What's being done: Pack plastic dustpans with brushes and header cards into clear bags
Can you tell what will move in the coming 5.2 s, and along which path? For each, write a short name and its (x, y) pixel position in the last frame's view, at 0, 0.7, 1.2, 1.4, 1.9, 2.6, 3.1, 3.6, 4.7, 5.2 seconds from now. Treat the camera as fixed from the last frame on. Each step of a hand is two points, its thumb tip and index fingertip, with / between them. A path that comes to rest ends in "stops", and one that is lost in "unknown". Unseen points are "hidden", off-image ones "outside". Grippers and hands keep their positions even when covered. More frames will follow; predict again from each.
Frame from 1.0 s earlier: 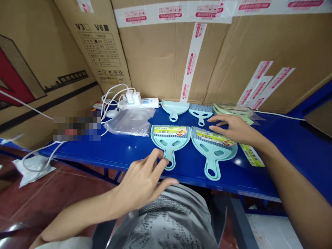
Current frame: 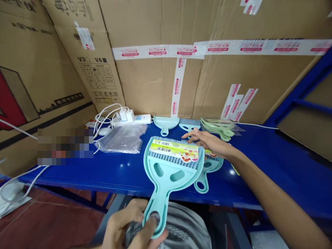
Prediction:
light blue dustpan set with brush and header card: (170, 170) (201, 133) (206, 121) (211, 111) (184, 136) (169, 168) (178, 151) (179, 148) (184, 125) (183, 129)
clear plastic bag: (122, 138) (127, 138) (131, 134) (146, 148) (151, 172) (148, 182) (160, 169) (160, 159) (167, 127) (168, 129)
left hand: (150, 219)/(157, 217) (132, 135)/(126, 127) (127, 118)/(131, 119) (157, 131)/(160, 131) (167, 149)/(171, 145) (173, 153)/(174, 155) (160, 142)/(162, 139) (160, 135)/(167, 128) (158, 121)/(167, 121) (159, 118)/(169, 124)
right hand: (191, 130)/(182, 140) (203, 126)/(199, 122) (213, 116)/(213, 112) (218, 106)/(220, 98) (187, 129)/(187, 119) (170, 156)/(172, 150) (179, 144)/(180, 136) (183, 141)/(178, 131) (189, 135)/(198, 107) (190, 132)/(200, 106)

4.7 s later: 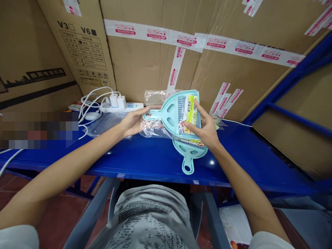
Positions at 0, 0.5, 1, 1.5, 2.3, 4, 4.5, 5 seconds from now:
light blue dustpan set with brush and header card: (178, 115) (176, 118) (177, 122) (173, 119) (173, 120) (187, 116) (215, 115) (212, 115)
clear plastic bag: (162, 115) (163, 117) (168, 122) (177, 120) (177, 121) (188, 115) (216, 114) (213, 114)
left hand: (155, 108)/(162, 110) (155, 106)/(164, 113) (157, 110)/(164, 119) (151, 104)/(159, 114) (149, 103)/(158, 112) (164, 112)/(174, 119) (163, 115)/(172, 127) (162, 114)/(167, 126)
right hand: (183, 124)/(192, 99) (184, 122)/(195, 98) (184, 123)/(185, 113) (190, 117)/(199, 104) (192, 118)/(190, 119) (197, 113)/(198, 106) (215, 106)/(211, 107) unknown

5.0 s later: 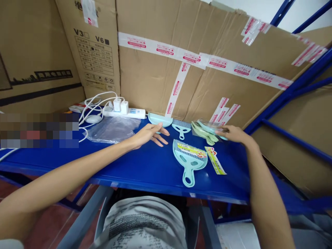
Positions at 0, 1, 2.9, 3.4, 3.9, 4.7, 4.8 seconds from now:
light blue dustpan set with brush and header card: (190, 157) (190, 157) (196, 129) (197, 128) (199, 127) (193, 139) (190, 142)
clear plastic bag: (114, 129) (114, 129) hidden (116, 129) (127, 140) (155, 167) (157, 168)
left hand: (166, 123)/(170, 135) (169, 130)/(167, 136) unknown

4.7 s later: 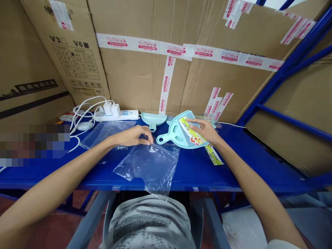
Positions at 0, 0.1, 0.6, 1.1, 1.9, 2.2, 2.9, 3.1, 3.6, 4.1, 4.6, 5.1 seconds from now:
light blue dustpan set with brush and header card: (186, 133) (183, 137) (170, 153) (163, 156) (167, 151) (165, 152) (173, 131) (174, 130) (174, 131) (172, 130) stops
clear plastic bag: (149, 166) (150, 166) (148, 169) (147, 175) (151, 163) (152, 162) (159, 132) (162, 130) (162, 130) (166, 130) (171, 131) (174, 129)
left hand: (152, 144)/(152, 144) (155, 144)/(156, 141) (159, 146)/(163, 135) (159, 143)/(163, 123) (153, 139)/(158, 131) (156, 140)/(158, 128) (156, 132)/(158, 126) (154, 125)/(159, 123) (155, 130)/(159, 122) (150, 126)/(155, 127) (149, 125)/(155, 127) (147, 123)/(151, 122)
right hand: (188, 126)/(185, 121) (186, 130)/(182, 125) (173, 143)/(171, 139) (170, 152)/(168, 145) (171, 148)/(166, 136) (170, 149)/(165, 135) (179, 130)/(183, 116) (180, 130)/(182, 116) (176, 137)/(182, 114) (181, 128)/(186, 114) (186, 126)/(188, 118) (188, 124)/(190, 122)

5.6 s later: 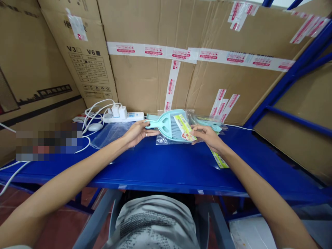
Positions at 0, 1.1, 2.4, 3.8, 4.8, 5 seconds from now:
light blue dustpan set with brush and header card: (175, 126) (176, 130) (197, 115) (205, 120) (197, 122) (197, 122)
clear plastic bag: (177, 128) (180, 132) (199, 115) (206, 119) (198, 121) (198, 121)
light blue dustpan: (153, 118) (153, 118) (153, 118) (153, 118) (158, 127) (154, 123)
left hand: (151, 123)/(155, 122) (156, 126)/(160, 125) (162, 125)/(168, 128) (161, 123)/(165, 137) (154, 132)/(152, 133) (144, 113)/(143, 114)
right hand: (190, 133)/(192, 134) (189, 134)/(191, 128) (213, 112)/(214, 106) (213, 125)/(215, 126) (187, 144)/(174, 142) (188, 143)/(174, 141)

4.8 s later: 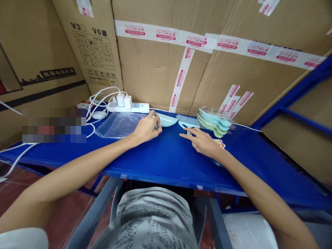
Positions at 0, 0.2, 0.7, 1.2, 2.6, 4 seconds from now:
light blue dustpan: (165, 120) (162, 116) (145, 122) (145, 125) (178, 138) (173, 130)
small light blue brush: (188, 122) (187, 124) (183, 129) (161, 142) (198, 135) (176, 132)
left hand: (159, 126)/(158, 127) (152, 105)/(151, 106) (136, 90)/(139, 91) (140, 96)/(145, 96) (164, 136)/(166, 127) (163, 126)/(161, 125)
right hand: (193, 140)/(180, 137) (194, 140)/(180, 136) (193, 140)/(184, 141) (174, 122)/(178, 119) (189, 120)/(197, 120) (188, 123)/(189, 119)

